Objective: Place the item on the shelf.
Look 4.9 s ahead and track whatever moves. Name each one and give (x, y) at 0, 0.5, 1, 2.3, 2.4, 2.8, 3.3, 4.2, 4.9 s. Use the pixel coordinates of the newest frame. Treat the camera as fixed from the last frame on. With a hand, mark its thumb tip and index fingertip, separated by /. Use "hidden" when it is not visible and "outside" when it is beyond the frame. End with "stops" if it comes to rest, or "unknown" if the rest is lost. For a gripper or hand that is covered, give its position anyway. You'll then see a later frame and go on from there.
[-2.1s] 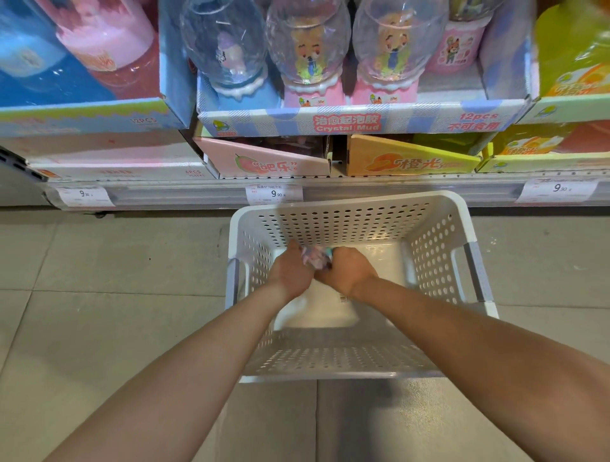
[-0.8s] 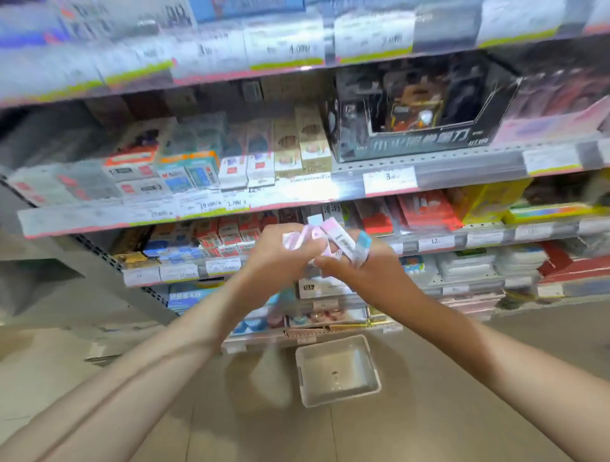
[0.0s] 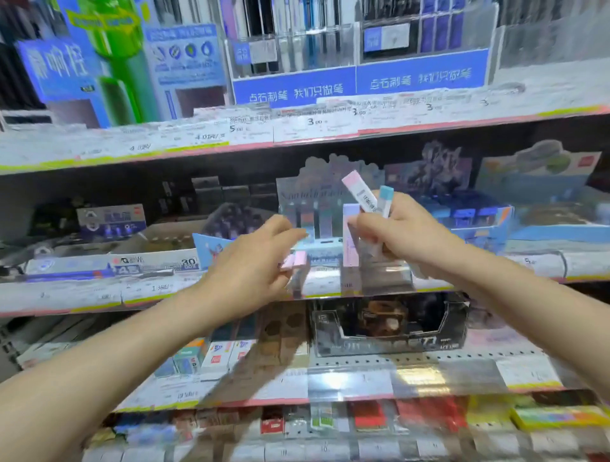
bunch of pastel stick erasers: (294, 259) (287, 249) (288, 249) (289, 243) (289, 232) (278, 190) (267, 191) (291, 209) (289, 224)
pink and purple stick eraser: (351, 235) (328, 214) (326, 216) (326, 226) stops
blue stick eraser with pink tip: (361, 193) (332, 177) (333, 184) (328, 200) (329, 194) (325, 189) (317, 213) (351, 199) (338, 205)
pastel stick eraser with teal tip: (383, 210) (350, 188) (350, 194) (349, 193) (351, 188) (351, 193) (361, 209) (360, 174) (348, 180)
left hand: (286, 270)/(305, 234) (277, 257)/(299, 220) (279, 246)/(300, 214) (279, 243)/(298, 221) (282, 232)/(302, 206) (314, 180)/(316, 207) (298, 209)/(296, 213) (285, 210)/(271, 223) (287, 222)/(322, 204)
right hand: (350, 217)/(368, 227) (324, 192)/(346, 205) (325, 200)/(348, 217) (325, 211)/(348, 209) (325, 207)/(350, 208) (327, 199)/(354, 207) (343, 215)/(346, 216) (337, 187)/(321, 171) (332, 192)/(332, 187)

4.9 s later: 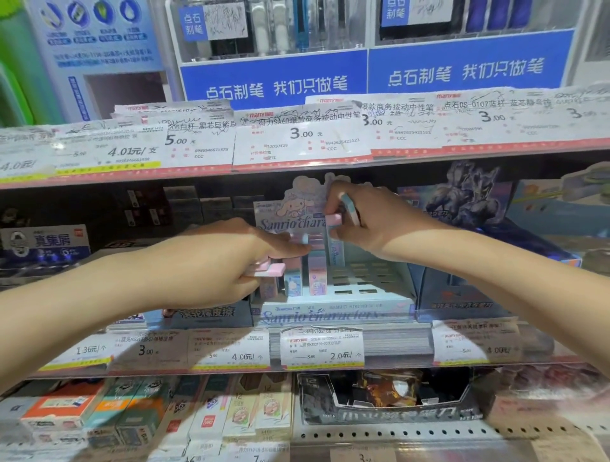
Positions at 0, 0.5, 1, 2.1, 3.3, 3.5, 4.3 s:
bunch of pastel stick erasers: (267, 270) (268, 269) (267, 269) (280, 237) (277, 264) (271, 277) (277, 261)
blue stick eraser with pink tip: (335, 241) (337, 241) (340, 248) hidden hidden hidden (340, 256)
pastel stick eraser with teal tip: (350, 209) (352, 208) (350, 220) (356, 215) (344, 231) (340, 241) hidden
left hand: (263, 271)/(313, 241) (262, 269)/(308, 235) (264, 268)/(311, 234) (340, 260)/(324, 270) (276, 261)/(329, 227) (273, 270)/(333, 240) (274, 261)/(309, 273)
right hand: (328, 224)/(328, 217) (327, 218)/(326, 215) (331, 224)/(335, 220) (318, 226)/(333, 234) (337, 213)/(339, 202) (331, 225)/(337, 217) (321, 207)/(323, 225)

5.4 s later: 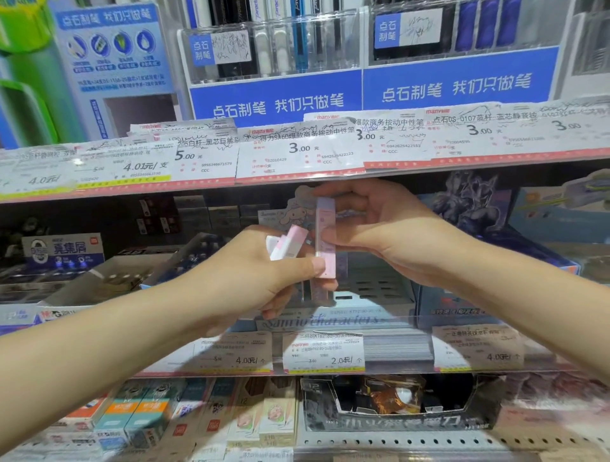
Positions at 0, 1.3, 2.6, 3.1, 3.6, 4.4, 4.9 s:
bunch of pastel stick erasers: (287, 246) (280, 279) (284, 270) (248, 312) (260, 247) (261, 267) (267, 242)
pink and purple stick eraser: (326, 238) (340, 265) (344, 274) (344, 274) (344, 274) hidden hidden
blue stick eraser with pink tip: hidden hidden (301, 260) (308, 261) (335, 244) (341, 269) (344, 278)
left hand: (321, 262)/(322, 284) (275, 266)/(333, 237) (331, 302)/(312, 306) (317, 236)/(315, 284) (325, 274)/(302, 280) (248, 267)/(318, 246) (273, 260)/(284, 261)
right hand: (321, 238)/(315, 198) (330, 249)/(329, 250) (306, 261)/(299, 240) (335, 248)/(329, 239) (342, 236)/(338, 203) (333, 262)/(319, 250) (351, 247)/(324, 249)

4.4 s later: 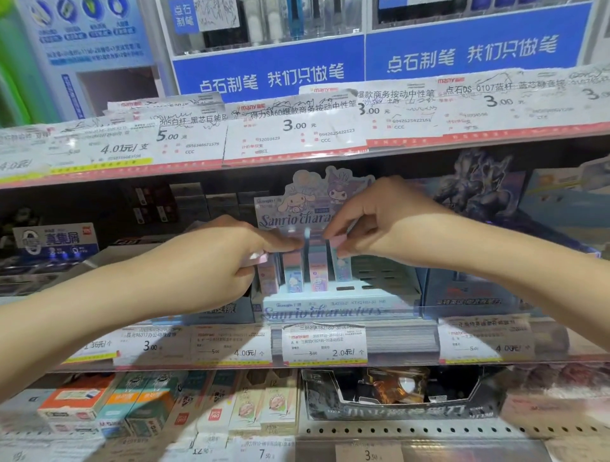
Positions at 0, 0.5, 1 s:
bunch of pastel stick erasers: (257, 257) (262, 231) (277, 292)
left hand: (244, 257)/(317, 234) (269, 249)/(281, 251) (314, 308)/(319, 311)
right hand: (334, 251)/(319, 239) (353, 235)/(324, 238) (290, 255)/(299, 247)

